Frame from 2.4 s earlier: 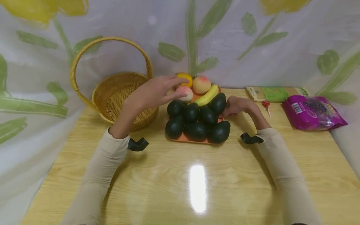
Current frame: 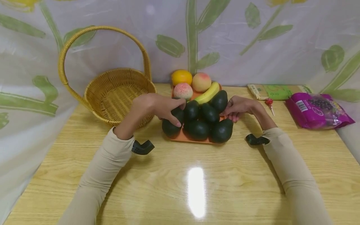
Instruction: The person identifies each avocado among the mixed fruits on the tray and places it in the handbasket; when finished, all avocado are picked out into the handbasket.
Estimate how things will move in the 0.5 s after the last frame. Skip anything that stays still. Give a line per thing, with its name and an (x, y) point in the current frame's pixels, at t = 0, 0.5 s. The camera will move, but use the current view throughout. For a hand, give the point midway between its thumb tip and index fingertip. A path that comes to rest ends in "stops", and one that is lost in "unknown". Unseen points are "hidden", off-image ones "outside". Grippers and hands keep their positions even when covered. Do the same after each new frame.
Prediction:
dark green avocado: (172, 123) (165, 104)
left hand: (177, 118) (168, 101)

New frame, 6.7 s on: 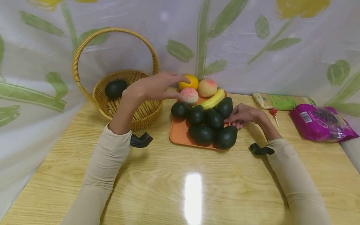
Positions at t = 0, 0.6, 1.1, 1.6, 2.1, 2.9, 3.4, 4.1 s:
dark green avocado: (181, 111) (181, 111) (181, 109) (181, 110) (183, 105) (185, 86) (184, 80) (179, 72)
left hand: (182, 92) (183, 106) (183, 110) (182, 110) (184, 104) (189, 90) (186, 82) (183, 74)

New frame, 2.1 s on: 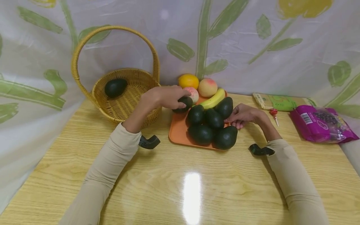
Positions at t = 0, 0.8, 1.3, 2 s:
dark green avocado: (183, 104) (185, 85) (185, 79) (179, 71)
left hand: (184, 103) (189, 90) (186, 82) (183, 73)

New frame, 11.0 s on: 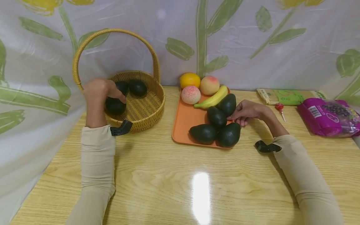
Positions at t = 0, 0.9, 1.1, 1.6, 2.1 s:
left hand: (117, 99) (117, 100) (116, 99) (117, 97) (127, 89)

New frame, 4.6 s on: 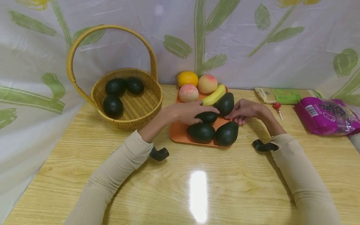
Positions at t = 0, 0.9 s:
dark green avocado: (208, 115) (192, 92)
left hand: (206, 118) (192, 95)

